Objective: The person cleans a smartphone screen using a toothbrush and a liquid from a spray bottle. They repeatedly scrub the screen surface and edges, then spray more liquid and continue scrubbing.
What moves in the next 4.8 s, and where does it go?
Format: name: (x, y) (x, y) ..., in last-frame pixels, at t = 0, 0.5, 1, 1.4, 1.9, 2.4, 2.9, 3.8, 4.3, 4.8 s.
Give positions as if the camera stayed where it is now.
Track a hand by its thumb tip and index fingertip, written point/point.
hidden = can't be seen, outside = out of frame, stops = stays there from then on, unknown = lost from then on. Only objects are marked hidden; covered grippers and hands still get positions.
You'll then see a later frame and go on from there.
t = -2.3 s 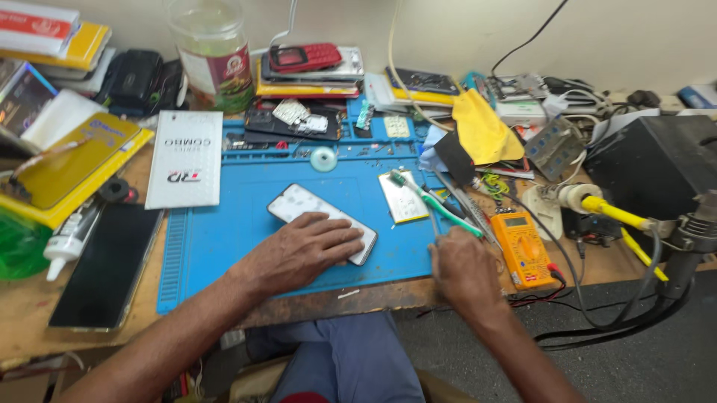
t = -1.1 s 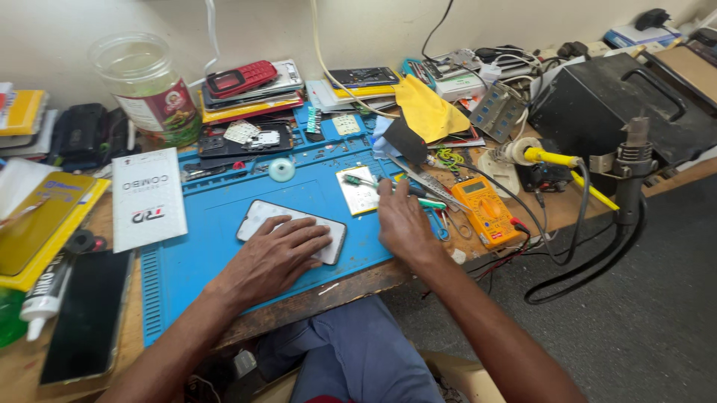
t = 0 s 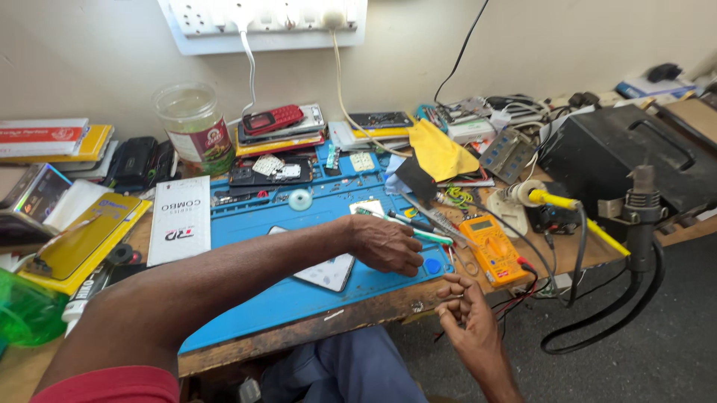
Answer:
white smartphone panel with black rim: (313, 260) (313, 260) (313, 260) (313, 260) (293, 255) (293, 259) stops
thin metal pry tool: hidden hidden hidden (447, 305) (385, 242) (378, 248) (368, 254) (368, 262) (368, 260) (366, 256)
left hand: (397, 272)/(400, 266) (400, 267)/(400, 259) (417, 275)/(425, 272) (404, 285)/(409, 278) (313, 286)/(326, 260) (306, 284)/(322, 269) (307, 286)/(321, 274) (317, 297)/(324, 270) (315, 291)/(319, 269) (317, 291)/(320, 271)
right hand: (440, 311)/(446, 279) (441, 315)/(447, 283) (446, 312)/(454, 285) (445, 324)/(448, 293) (368, 243)/(361, 235) (358, 253)/(358, 247) (352, 256)/(350, 251) (347, 265)/(344, 258) (346, 260)/(344, 255) (344, 259)/(341, 252)

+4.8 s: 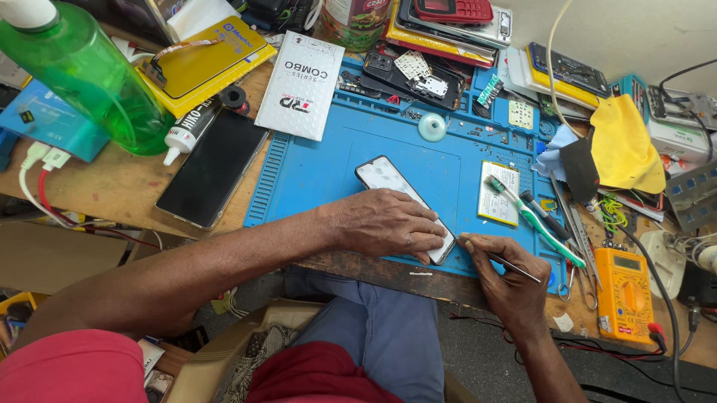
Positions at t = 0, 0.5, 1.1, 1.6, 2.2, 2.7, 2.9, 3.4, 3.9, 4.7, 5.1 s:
thin metal pry tool: (500, 260) (494, 257) (485, 247) (479, 241) (476, 232) (469, 218) (469, 221) (463, 213) (447, 189) stops
left hand: (426, 264)/(436, 242) (423, 265)/(436, 241) (423, 269)/(437, 243) (413, 254)/(435, 239) (411, 255)/(432, 240) (407, 253)/(432, 237) (408, 253)/(432, 237) (408, 253)/(429, 238) (410, 254)/(433, 240) (407, 247)/(431, 238) (408, 253)/(430, 240)
right hand: (470, 247)/(470, 236) (467, 247)/(469, 238) (459, 239)/(460, 233) (454, 234)/(455, 226) (448, 222)/(449, 215) (443, 212)/(443, 205) (440, 213)/(441, 206) (436, 204)/(437, 197) (427, 192)/(428, 186) (423, 183)/(423, 177) (426, 188)/(428, 182)

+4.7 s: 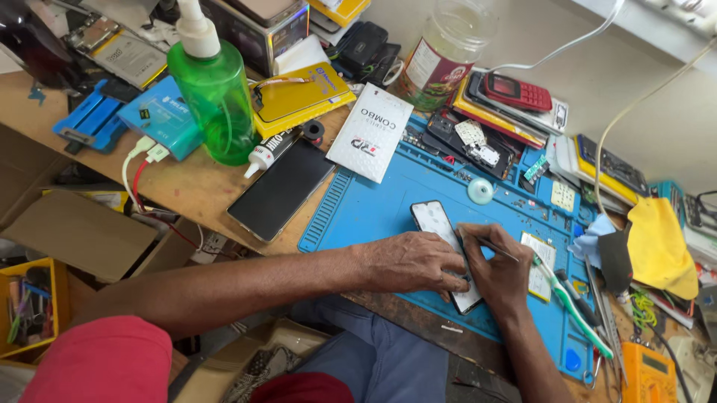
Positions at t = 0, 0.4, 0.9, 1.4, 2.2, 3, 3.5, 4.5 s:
thin metal pry tool: (490, 243) (491, 246) (483, 233) (485, 243) (496, 262) (476, 262) (473, 254) (470, 232)
right hand: (465, 235)/(467, 229) (468, 240)/(470, 235) (463, 229)/(465, 223) (458, 223)/(460, 219) (470, 244)/(471, 239) (465, 248)/(464, 242) (465, 254)/(460, 242) (455, 230)/(454, 221)

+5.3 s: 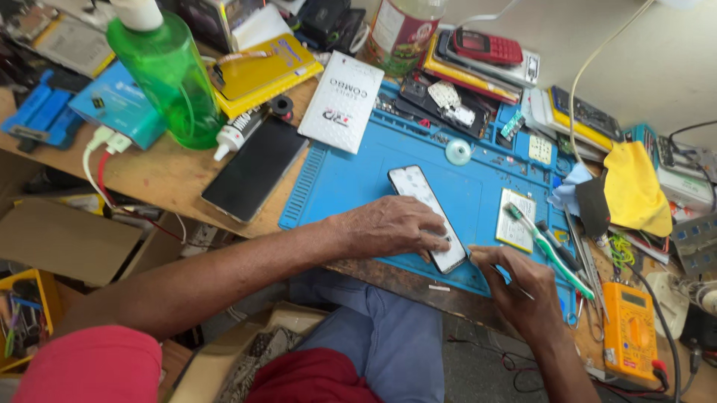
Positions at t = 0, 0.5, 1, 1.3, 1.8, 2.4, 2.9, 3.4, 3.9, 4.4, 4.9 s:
thin metal pry tool: (503, 274) (506, 268) (502, 258) (504, 249) (507, 242) (502, 249) (494, 263) (489, 270) (502, 266) (503, 262) (485, 289)
right hand: (475, 255)/(473, 248) (479, 259)/(483, 256) (482, 254)/(488, 252) (480, 251)/(490, 249) (485, 240)/(488, 236) (482, 249)/(483, 245) (477, 253)/(478, 250) (471, 263)/(475, 258) (469, 266)/(469, 264) (470, 262)/(469, 262) (466, 275)/(465, 274)

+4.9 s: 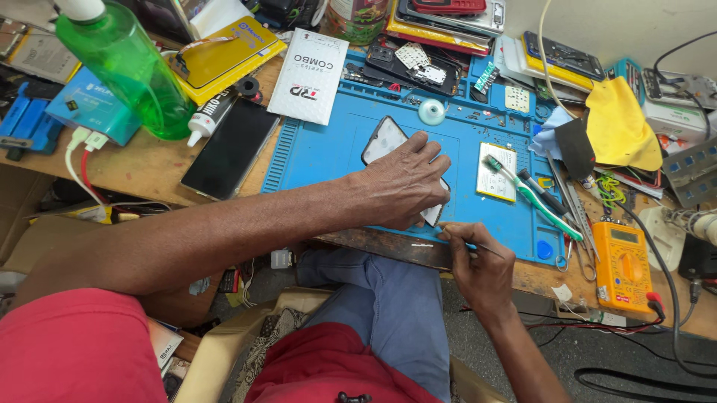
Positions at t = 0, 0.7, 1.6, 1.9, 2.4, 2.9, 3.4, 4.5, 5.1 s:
white smartphone panel with black rim: (406, 171) (388, 182) stops
thin metal pry tool: (473, 243) (464, 213) stops
green and white toothbrush: (533, 198) (541, 201) (469, 229) (458, 236) (459, 237) (456, 214) (457, 233) (464, 243) (458, 249)
left hand: (413, 213)/(425, 201) (410, 214)/(425, 180) (412, 216)/(415, 186) (412, 216)/(414, 184) (411, 215)/(414, 185) (412, 218)/(416, 192) (410, 218)/(417, 191) (407, 214)/(420, 168) (408, 216)/(411, 172)
right hand: (452, 231)/(451, 230) (538, 210)/(545, 196) (474, 253)/(460, 213) (459, 257)/(448, 214) (460, 250)/(452, 210) (457, 241)/(452, 208) (456, 244)/(449, 215) (456, 250)/(453, 215) (448, 271)/(445, 237)

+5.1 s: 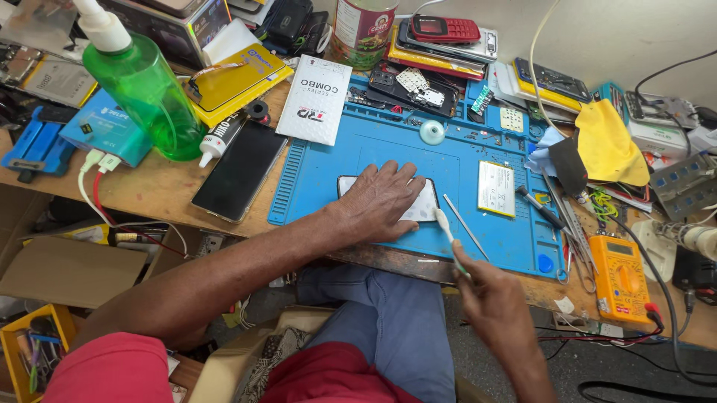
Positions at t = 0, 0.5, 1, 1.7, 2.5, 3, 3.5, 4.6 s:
white smartphone panel with black rim: (388, 199) (385, 197) (392, 200) (392, 197) (399, 188) stops
green and white toothbrush: (459, 259) (473, 253) (418, 273) (443, 269) (407, 261) (466, 247) (391, 263) (410, 260)
left hand: (410, 227)/(413, 185) (373, 228)/(389, 168) (374, 228)/(383, 173) (354, 230)/(364, 174) (363, 227)/(369, 167) stops
right hand: (450, 280)/(447, 247) (469, 270)/(468, 242) (417, 287)/(414, 264) (433, 283)/(429, 247) (415, 274)/(406, 237) (445, 271)/(436, 257) (403, 278)/(392, 245) (418, 276)/(413, 238)

